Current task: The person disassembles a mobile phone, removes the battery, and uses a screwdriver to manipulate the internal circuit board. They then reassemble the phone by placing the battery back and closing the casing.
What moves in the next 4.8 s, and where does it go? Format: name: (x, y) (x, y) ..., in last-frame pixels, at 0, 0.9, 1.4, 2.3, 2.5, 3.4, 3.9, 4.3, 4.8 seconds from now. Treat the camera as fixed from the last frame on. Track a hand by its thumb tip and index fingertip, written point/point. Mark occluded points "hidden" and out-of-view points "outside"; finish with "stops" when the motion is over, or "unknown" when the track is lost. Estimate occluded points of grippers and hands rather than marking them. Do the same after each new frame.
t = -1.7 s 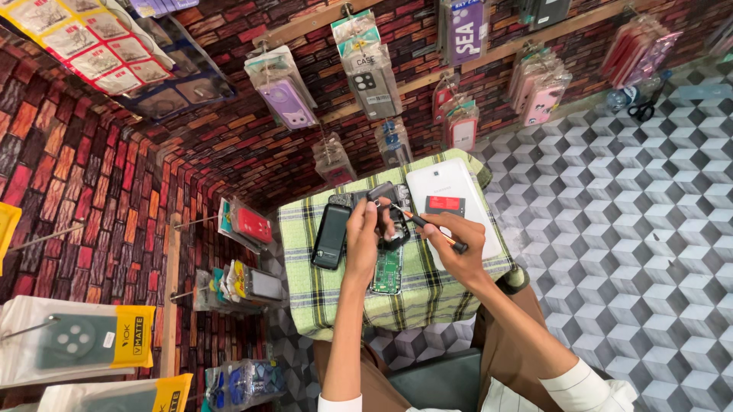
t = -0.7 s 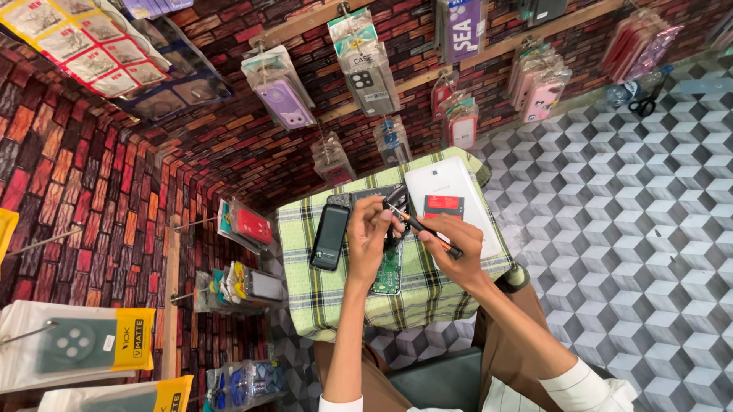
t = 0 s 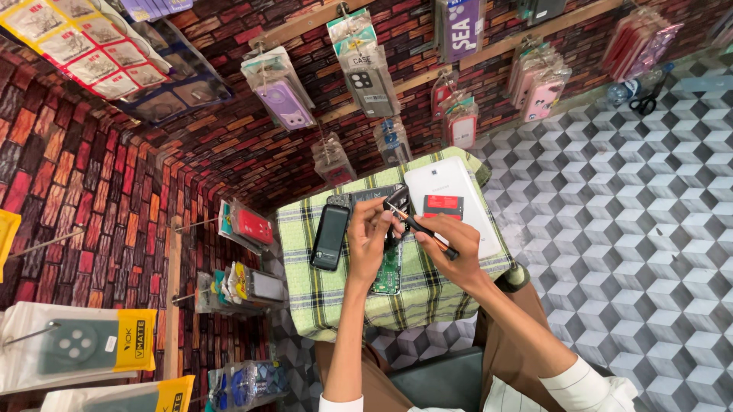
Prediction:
black and orange screwdriver: (423, 231) (418, 224) (428, 220) (438, 208) (436, 210) (437, 234) (429, 227) (438, 218) (447, 207)
black phone inner frame: (395, 216) (390, 214) (383, 211) (381, 249) (388, 243) (386, 240) (392, 231) (401, 231) (398, 218)
phone body with green circuit board: (387, 270) (387, 270) (387, 270) (387, 270) (390, 258) (387, 249) (391, 241) (399, 239) (398, 226)
left hand: (388, 213)/(388, 202) (397, 218)/(381, 197) (382, 210)/(370, 192) (379, 247)/(362, 225) (401, 250)/(374, 230) (395, 260)/(366, 227) (403, 249)/(384, 208) (414, 248)/(399, 204) (380, 234)/(377, 222)
right hand: (416, 233)/(419, 216) (409, 227)/(408, 210) (420, 216)/(416, 207) (431, 206)/(423, 195) (429, 208)/(422, 196) (426, 234)/(421, 230) (408, 224)/(397, 204) (413, 226)/(406, 201) (421, 213)/(418, 190)

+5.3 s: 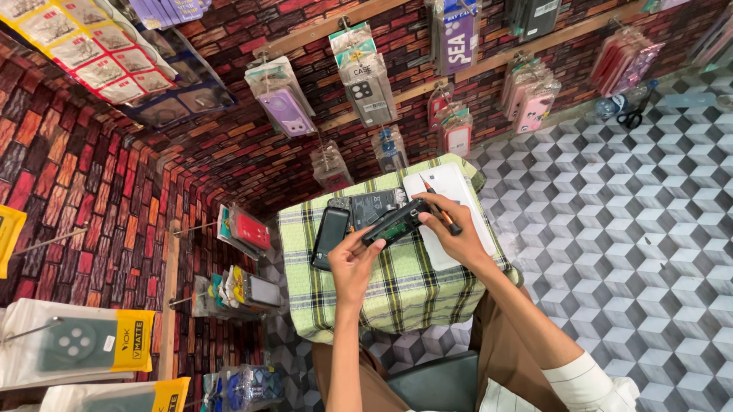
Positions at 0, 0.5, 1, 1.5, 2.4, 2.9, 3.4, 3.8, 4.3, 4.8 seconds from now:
black and orange screwdriver: (441, 208) (442, 208) (437, 210) (433, 211) (436, 211) (438, 212) (429, 215) (434, 217) (427, 224) (431, 223)
black phone inner frame: (395, 221) (396, 222) (394, 224) (394, 223) (393, 225) (395, 231) (391, 236) (396, 237) stops
phone body with green circuit board: (396, 228) (396, 227) (394, 227) (393, 227) (394, 231) (396, 235) stops
left hand: (384, 241)/(377, 226) (373, 236)/(377, 224) (366, 231)/(375, 223) (365, 222)/(378, 212) (372, 229)/(379, 232) (378, 232)/(383, 234) (386, 238)/(382, 232) (387, 239)/(384, 233) (397, 243)/(391, 235) (395, 243)/(394, 233)
right hand: (419, 214)/(415, 197) (423, 210)/(416, 194) (417, 215)/(410, 193) (415, 214)/(408, 201) (417, 214)/(408, 206) (420, 214)/(414, 209) (412, 227)/(404, 212) (416, 226)/(413, 217) (410, 236)/(407, 225) (418, 234)/(414, 223)

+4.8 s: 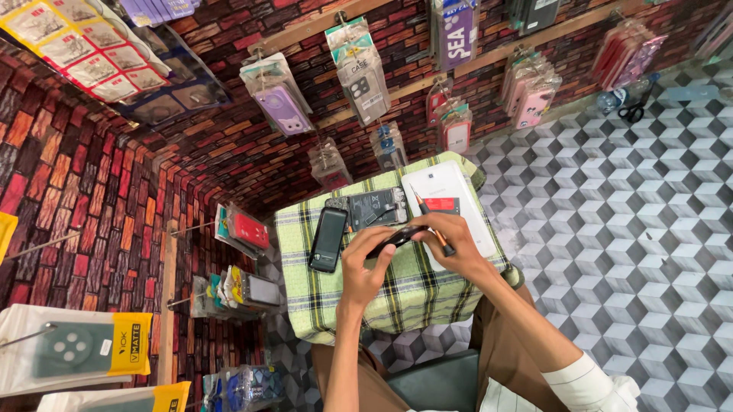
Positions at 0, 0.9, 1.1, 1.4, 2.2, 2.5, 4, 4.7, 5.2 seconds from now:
black and orange screwdriver: (431, 223) (427, 223) (426, 225) (425, 225) (428, 227) (426, 225) (454, 214) (439, 222) (415, 244)
black phone inner frame: (396, 238) (391, 233) (389, 235) (389, 239) (387, 242) (381, 237) (374, 236) (385, 241) (384, 245)
phone body with green circuit board: (396, 240) (391, 235) (389, 236) (389, 241) (387, 243) (385, 240) (380, 236) (389, 242) (384, 245)
red and black battery: (440, 206) (440, 206) (440, 206) (440, 206) (440, 206) (440, 206) (438, 211) (417, 231) (396, 248)
left hand: (394, 244)/(393, 234) (389, 245)/(381, 229) (396, 247)/(390, 224) (378, 238)/(380, 229) (381, 240)/(385, 237) (365, 238)/(370, 234) (371, 232)/(353, 219) (383, 240)/(369, 214) (358, 226)/(366, 213)
right hand: (417, 234)/(413, 223) (406, 238)/(406, 223) (406, 238)/(404, 224) (402, 250)/(402, 229) (406, 240)/(407, 232) (408, 236)/(409, 228) (424, 215)/(426, 207) (416, 246)/(417, 219) (401, 263)/(400, 244)

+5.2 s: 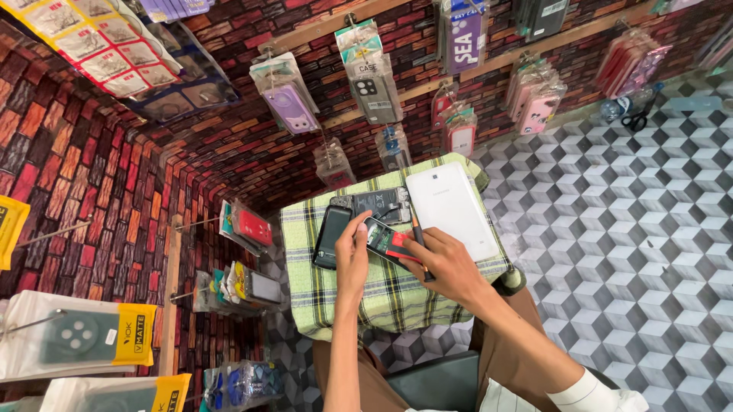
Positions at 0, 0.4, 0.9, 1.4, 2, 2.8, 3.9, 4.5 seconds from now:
black and orange screwdriver: (420, 243) (418, 235) (445, 221) (438, 218) (408, 229) (429, 235) (442, 205) (401, 231)
black phone inner frame: (389, 244) (391, 244) (393, 246) (394, 246) (388, 242) (390, 244) (394, 239) (375, 227)
phone body with green circuit board: (389, 244) (391, 244) (394, 246) (394, 246) (388, 242) (390, 244) (396, 240) (379, 231)
red and black battery: (402, 246) (399, 247) (416, 235) (407, 238) (398, 245) (404, 246) (426, 224) hidden
left hand: (364, 224)/(372, 212) (365, 225)/(373, 212) (367, 224)/(374, 211) (367, 225)/(375, 213) (367, 225)/(376, 212) (366, 223)/(373, 211) (385, 242)/(366, 207) (384, 239)/(370, 208)
right hand: (406, 262)/(406, 242) (395, 259)/(400, 241) (417, 238)/(416, 213) (407, 238)/(411, 226) (396, 257)/(389, 225) (401, 253)/(399, 223) (410, 230)/(414, 211) (399, 250)/(385, 231)

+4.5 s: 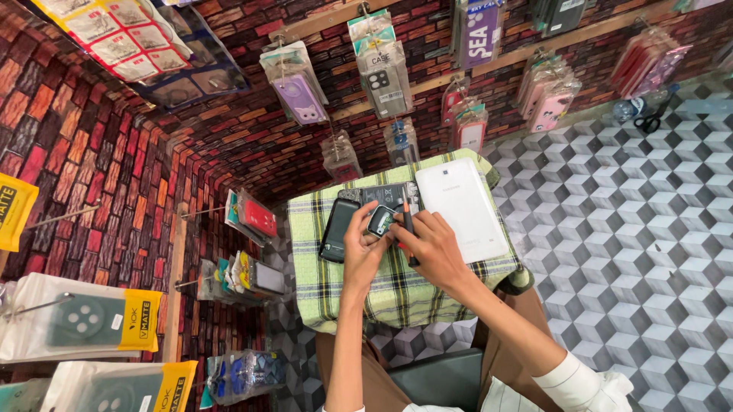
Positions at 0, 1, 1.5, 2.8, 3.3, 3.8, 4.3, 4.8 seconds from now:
black and orange screwdriver: (409, 227) (419, 233) (411, 235) (432, 223) (429, 224) (428, 224) (429, 231) (425, 230)
black phone inner frame: (383, 222) (387, 225) (386, 222) (391, 230) (391, 233) (346, 242) (333, 253) (350, 251)
phone body with green circuit board: (386, 225) (392, 230) (389, 227) (394, 233) (392, 235) (346, 242) (333, 254) (350, 252)
red and black battery: hidden (403, 239) hidden (403, 241) (404, 240) (356, 249) (339, 263) (356, 260)
black phone back cover: (338, 230) (338, 230) (338, 230) (338, 230) (338, 230) (338, 230) (348, 217) (383, 236)
left hand: (391, 234)/(378, 202) (380, 222)/(381, 203) (379, 223)/(378, 203) (397, 237)/(383, 224) (401, 237)/(386, 223) (342, 228)/(334, 220) (337, 225)/(330, 240) (356, 222)/(348, 237)
right hand: (406, 245)/(393, 226) (408, 252)/(403, 229) (408, 258)/(398, 233) (413, 244)/(406, 216) (414, 237)/(405, 218) (406, 240)/(404, 226) (406, 242)/(404, 232) (403, 241)/(400, 222)

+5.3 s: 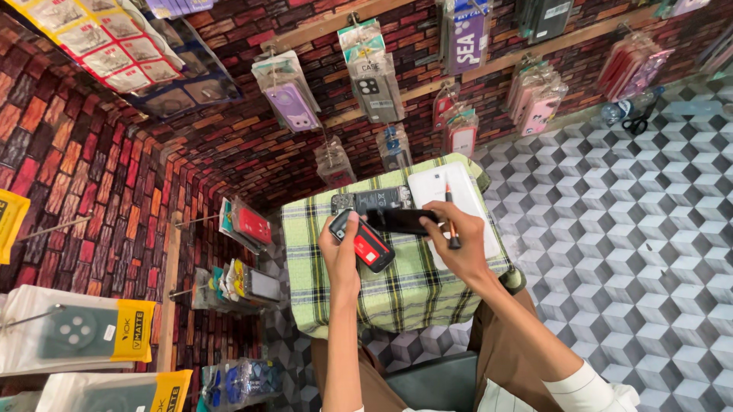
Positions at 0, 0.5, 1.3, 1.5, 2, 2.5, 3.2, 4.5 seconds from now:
black and orange screwdriver: (450, 214) (406, 257) (415, 246) (419, 246) (418, 237) (441, 219) (491, 200) (404, 226)
phone body with green circuit board: (362, 241) (369, 244) (372, 238) (375, 238) (377, 241) (399, 233) (449, 204) (450, 206)
black phone back cover: (403, 221) (371, 239) (372, 234) (376, 235) (376, 238) (398, 231) hidden hidden
opened smartphone with exposed internals: (371, 201) (371, 201) (371, 201) (371, 201) (371, 201) (371, 201) (379, 208) (381, 228)
left hand: (352, 217)/(355, 225) (337, 218)/(356, 211) (355, 225)/(357, 209) (358, 227)/(363, 213) (355, 229)/(362, 226) (369, 217)/(382, 222) (385, 231)/(366, 191) (358, 245)/(379, 206)
right hand: (425, 219)/(427, 205) (416, 272)/(388, 252) (389, 243)/(388, 225) (393, 240)/(391, 226) (393, 249)/(394, 229) (418, 229)/(413, 217) (464, 207)/(470, 191) (389, 256)/(388, 212)

